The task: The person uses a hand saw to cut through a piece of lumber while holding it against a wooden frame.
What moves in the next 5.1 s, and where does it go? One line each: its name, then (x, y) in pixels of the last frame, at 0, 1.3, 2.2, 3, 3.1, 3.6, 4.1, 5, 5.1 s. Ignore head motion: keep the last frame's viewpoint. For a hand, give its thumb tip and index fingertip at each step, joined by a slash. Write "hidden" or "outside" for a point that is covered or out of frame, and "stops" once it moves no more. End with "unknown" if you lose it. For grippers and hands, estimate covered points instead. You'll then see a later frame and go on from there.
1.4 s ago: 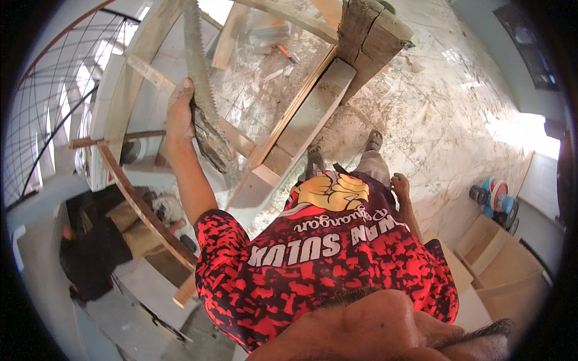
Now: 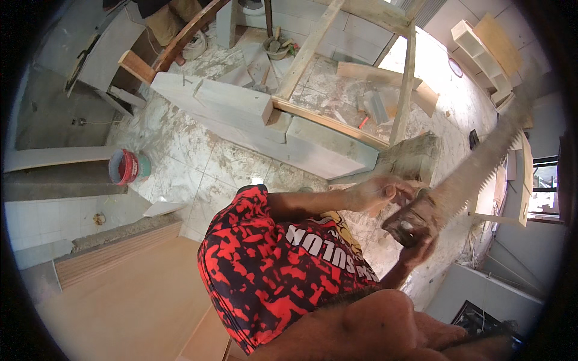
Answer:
hand saw: (465, 176) (421, 124) (451, 114) (442, 123) (442, 118) (413, 45) (403, 35) (409, 31) (408, 28)
left hand: (394, 192)/(409, 191) (391, 196)/(377, 166) (360, 171)/(354, 159) (377, 192)/(375, 179) (381, 194)/(380, 180) (365, 197)/(356, 190) (349, 213)/(347, 203) (345, 209)/(341, 201) (347, 206)/(342, 199)
right hand: (428, 241)/(427, 222) (429, 154)/(426, 153) (451, 152)/(444, 144) (444, 145)/(441, 145) (445, 138)/(442, 138) (419, 61)/(418, 64) (411, 47)/(410, 52) (405, 49)/(405, 42) (405, 46)/(406, 39)

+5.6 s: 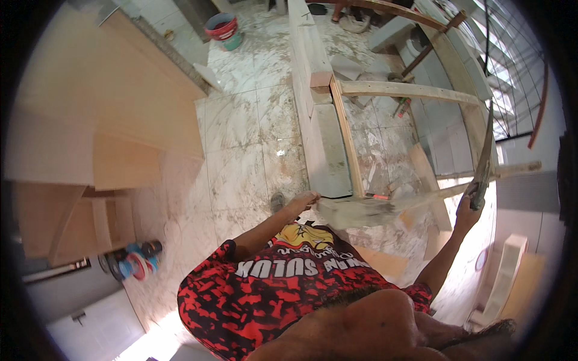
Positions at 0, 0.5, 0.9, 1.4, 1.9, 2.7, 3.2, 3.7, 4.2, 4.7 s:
hand saw: (485, 162) (436, 98) (403, 64) (371, 29) (350, 40) (343, 32) (328, 36) (320, 39) (330, 32) (337, 32)
left hand: (310, 195)/(315, 198) (228, 195)/(230, 196) (226, 184)/(229, 185) (212, 113)/(215, 115) (247, 43)/(250, 47) (295, 5)/(302, 13) outside/(320, 7) outside/(324, 11) outside/(324, 14) (314, 2)/(322, 16)
right hand: (468, 194)/(474, 190) (444, 154)/(462, 140) (424, 87)/(433, 72) (384, 33)/(392, 30) (344, 51)/(360, 54) (321, 38)/(327, 44) (295, 36)/(301, 45) (284, 38)/(290, 49) (294, 35)/(297, 38) (303, 35)/(306, 40)

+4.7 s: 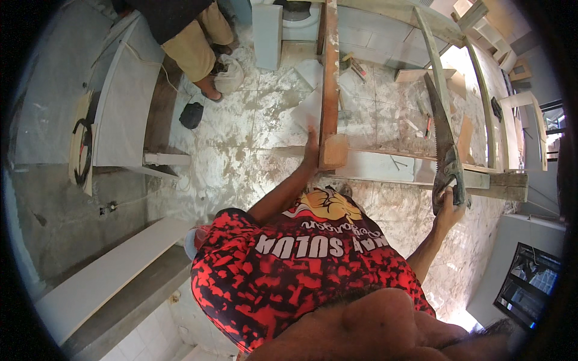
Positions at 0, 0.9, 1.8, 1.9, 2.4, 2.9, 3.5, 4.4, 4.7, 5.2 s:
hand saw: (445, 146) (448, 155) (442, 163) (445, 171) (440, 170) (473, 204) (482, 195) (468, 196) (469, 178) (471, 149)
left hand: (306, 124)/(323, 122) (304, 129)/(308, 112) (315, 147)/(344, 126) (323, 152)/(348, 128) (318, 146)/(341, 122) (302, 139)/(324, 120) (334, 182)/(313, 172) (438, 152)/(433, 147) (440, 159)/(433, 153) (282, 200)/(288, 191)
right hand: (451, 189)/(455, 187) (451, 193)/(455, 193) (439, 203)/(445, 203) (439, 208)/(444, 208) (432, 216)/(436, 217) (454, 243)/(457, 245) (473, 235)/(475, 235) (473, 237)/(472, 239) (476, 222)/(477, 224) (480, 186)/(481, 179)

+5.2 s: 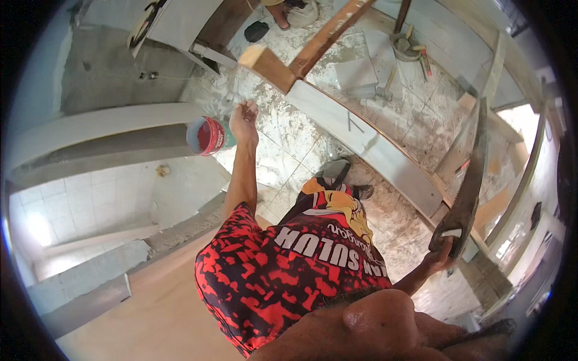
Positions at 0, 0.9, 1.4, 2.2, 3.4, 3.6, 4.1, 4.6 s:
hand saw: (470, 185) (454, 108) (439, 103) (483, 190) (511, 205) (518, 181) (533, 171) (546, 246)
left hand: (237, 105)/(247, 102) (294, 90)/(309, 89) (298, 91)/(313, 89) (297, 90)/(305, 87) (265, 72)/(276, 67) (265, 80)/(276, 74) (278, 147)/(282, 144) (372, 184)/(370, 179)
right hand: (453, 235)/(462, 230) (444, 183)/(457, 182) (430, 170)/(444, 168) (445, 235)/(454, 242) (494, 212)/(501, 219) (508, 202)/(512, 206) (524, 166)/(530, 173) (523, 261)/(530, 261)

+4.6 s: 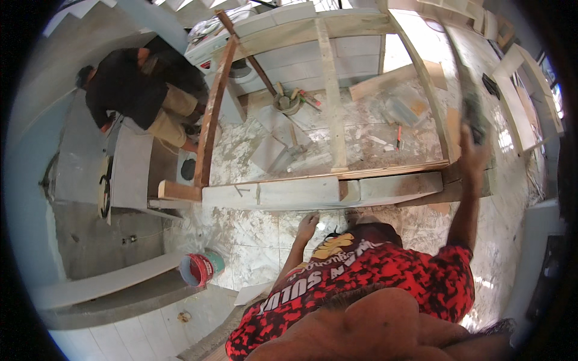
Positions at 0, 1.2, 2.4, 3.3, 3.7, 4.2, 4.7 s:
hand saw: (467, 86) (529, 218) (416, 29) (392, 23) (389, 27) (393, 23) (393, 23)
long thin plywood strip: (330, 175) (330, 175) (330, 175) (330, 175) (330, 175) (330, 175) (339, 187)
left hand: (317, 217)/(317, 215) (390, 190)/(378, 195) (407, 221)/(395, 229) (444, 220)/(440, 224) (446, 216)/(443, 219) (452, 208)/(449, 211) (437, 241)/(435, 240)
right hand: (464, 126)/(474, 116) (516, 237)/(518, 233) (435, 35)/(429, 35) (404, 35)/(399, 37) (398, 39)/(396, 46) (416, 79)/(413, 83) (423, 186)/(409, 176)

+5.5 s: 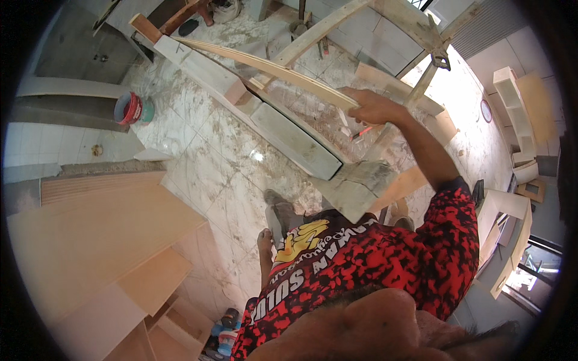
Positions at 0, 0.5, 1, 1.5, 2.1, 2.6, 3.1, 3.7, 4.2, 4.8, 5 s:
long thin plywood strip: (275, 70) (270, 20) (278, 24) (270, 48) (261, 57) (330, 9) outside outside outside outside outside
left hand: (267, 229)/(268, 228) (193, 196)/(196, 195) (150, 90)/(158, 89) (166, 24)/(171, 24) (196, 16)/(203, 23) (198, 18)/(208, 27) (196, 20)/(208, 24) (168, 19)/(177, 19) (151, 4)/(160, 2) outside outside
right hand: (352, 114)/(338, 95) (390, 54)/(378, 39) (414, 71)/(412, 58) (414, 103)/(412, 94) (389, 89)/(391, 86) (489, 102)/(499, 109) (308, 9)/(333, 11) (116, 8)/(130, 5) outside outside outside

